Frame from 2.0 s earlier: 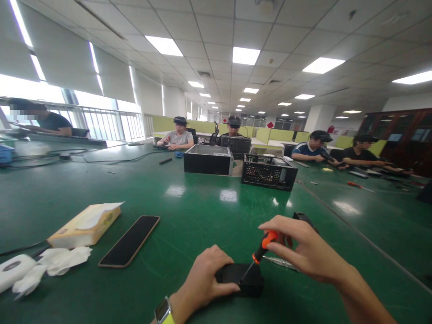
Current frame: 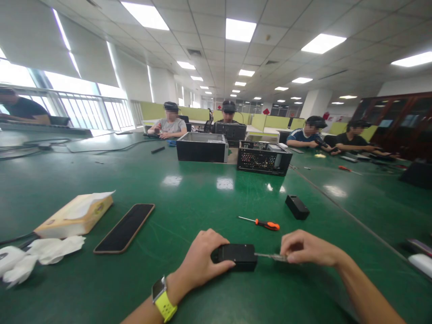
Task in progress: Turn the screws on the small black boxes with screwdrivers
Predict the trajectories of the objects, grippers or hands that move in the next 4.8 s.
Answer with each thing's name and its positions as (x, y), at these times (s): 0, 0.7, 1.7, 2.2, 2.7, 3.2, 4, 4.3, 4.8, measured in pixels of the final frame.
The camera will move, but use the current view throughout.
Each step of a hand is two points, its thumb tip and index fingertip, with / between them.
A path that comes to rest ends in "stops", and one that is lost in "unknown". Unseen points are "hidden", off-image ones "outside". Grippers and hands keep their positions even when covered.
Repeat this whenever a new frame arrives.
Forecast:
small black box: (237, 257) (238, 255) (239, 256) (277, 217) (325, 216) stops
small black box: (297, 207) (297, 207) (297, 207) (297, 207) (297, 207) (297, 205) (233, 255) stops
orange and black screwdriver: (262, 223) (262, 223) (262, 223) (262, 223) (262, 223) (262, 223) (262, 223) (261, 222) (272, 213)
clear tester screwdriver: (275, 257) (264, 252) (270, 246) stops
left hand: (233, 264)/(230, 247) (233, 263)/(230, 248) (236, 267)/(232, 249) (226, 248)/(224, 232) (227, 252)/(228, 246) (229, 254)/(231, 248) (232, 267)/(231, 245) (228, 259)/(227, 246) (230, 260)/(227, 244)
right hand: (285, 258)/(282, 261) (266, 254)/(262, 257) (241, 273)/(237, 246) (280, 223)/(278, 213) (321, 215)/(330, 218) (294, 207)/(301, 208) (238, 276)/(234, 245) (265, 227)/(264, 218) (284, 210)/(277, 212)

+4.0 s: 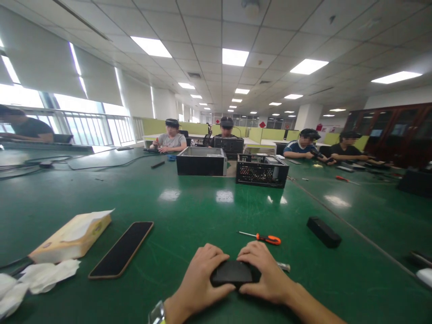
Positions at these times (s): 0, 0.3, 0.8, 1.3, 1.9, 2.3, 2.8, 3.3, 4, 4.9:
orange and black screwdriver: (262, 238) (261, 237) (272, 228) (270, 240) (269, 241) (269, 242) (256, 239) (261, 242) stops
left hand: (234, 288)/(232, 264) (230, 280)/(228, 265) (232, 281)/(228, 263) (232, 282)/(229, 259) (234, 288)/(228, 260) (234, 292)/(228, 260) (235, 287)/(229, 262) (236, 290)/(229, 263) (234, 286)/(231, 266) (233, 283)/(236, 264)
right hand: (240, 299)/(235, 264) (267, 243)/(265, 233) (284, 224)/(278, 226) (281, 230)/(277, 229) (282, 232)/(276, 229) (282, 232)/(277, 229) (255, 228)/(270, 232) (265, 231)/(282, 239) (271, 232)/(269, 232) (271, 234)/(271, 233)

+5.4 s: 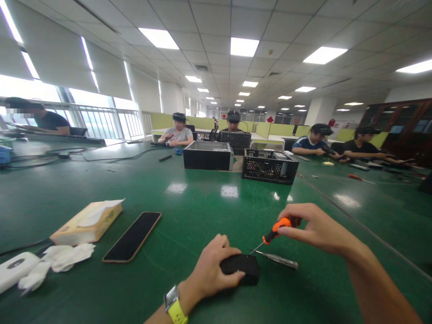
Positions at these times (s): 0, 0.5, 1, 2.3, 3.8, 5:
orange and black screwdriver: (269, 237) (268, 237) (265, 234) (260, 246) (258, 252) (260, 251)
right hand: (278, 230)/(280, 230) (279, 231)/(278, 229) (273, 227)/(269, 222) (265, 236)/(272, 237) (266, 245)/(278, 244) (272, 249)/(277, 247)

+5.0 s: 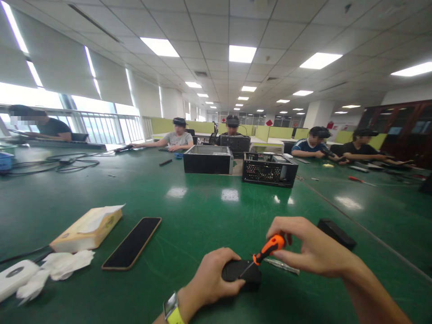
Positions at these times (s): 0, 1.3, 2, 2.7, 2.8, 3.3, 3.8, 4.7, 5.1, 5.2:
orange and black screwdriver: (261, 256) (262, 258) (262, 258) (275, 244) stops
right hand: (272, 254)/(277, 251) (274, 257)/(278, 251) (275, 258)/(278, 254) (287, 246)/(286, 248) (288, 249)/(287, 248) (286, 271)/(284, 265) (285, 267)/(289, 271) (291, 251)/(295, 256) stops

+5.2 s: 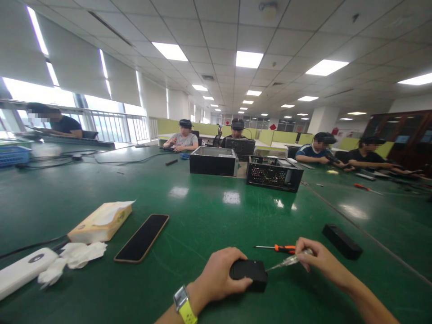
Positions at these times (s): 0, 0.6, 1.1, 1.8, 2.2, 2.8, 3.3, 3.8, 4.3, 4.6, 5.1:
clear tester screwdriver: (290, 261) (291, 261) (290, 264) (287, 267) (287, 265) (289, 280) (291, 272) (277, 274) (273, 278) (283, 268) (279, 270)
right hand: (295, 255)/(299, 259) (297, 257)/(301, 263) (295, 253)/(306, 268) (292, 262)/(299, 273) (292, 259)/(300, 270) (295, 276)/(302, 283) (296, 268)/(303, 276) (283, 271)/(287, 279) (278, 281)/(280, 284) (285, 272)/(290, 277) (269, 276)/(264, 258)

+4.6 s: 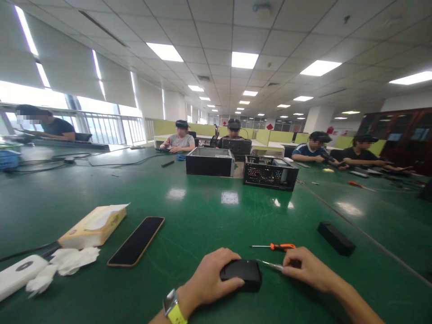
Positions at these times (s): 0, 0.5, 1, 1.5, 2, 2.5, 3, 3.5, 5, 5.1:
right hand: (281, 272)/(286, 277) (265, 276)/(260, 258) (256, 284)/(252, 263) (260, 283)/(256, 266) (259, 283)/(255, 264) (259, 282)/(254, 262) (260, 282)/(254, 262) (260, 282)/(254, 263) (259, 286)/(253, 263) (258, 288)/(252, 262)

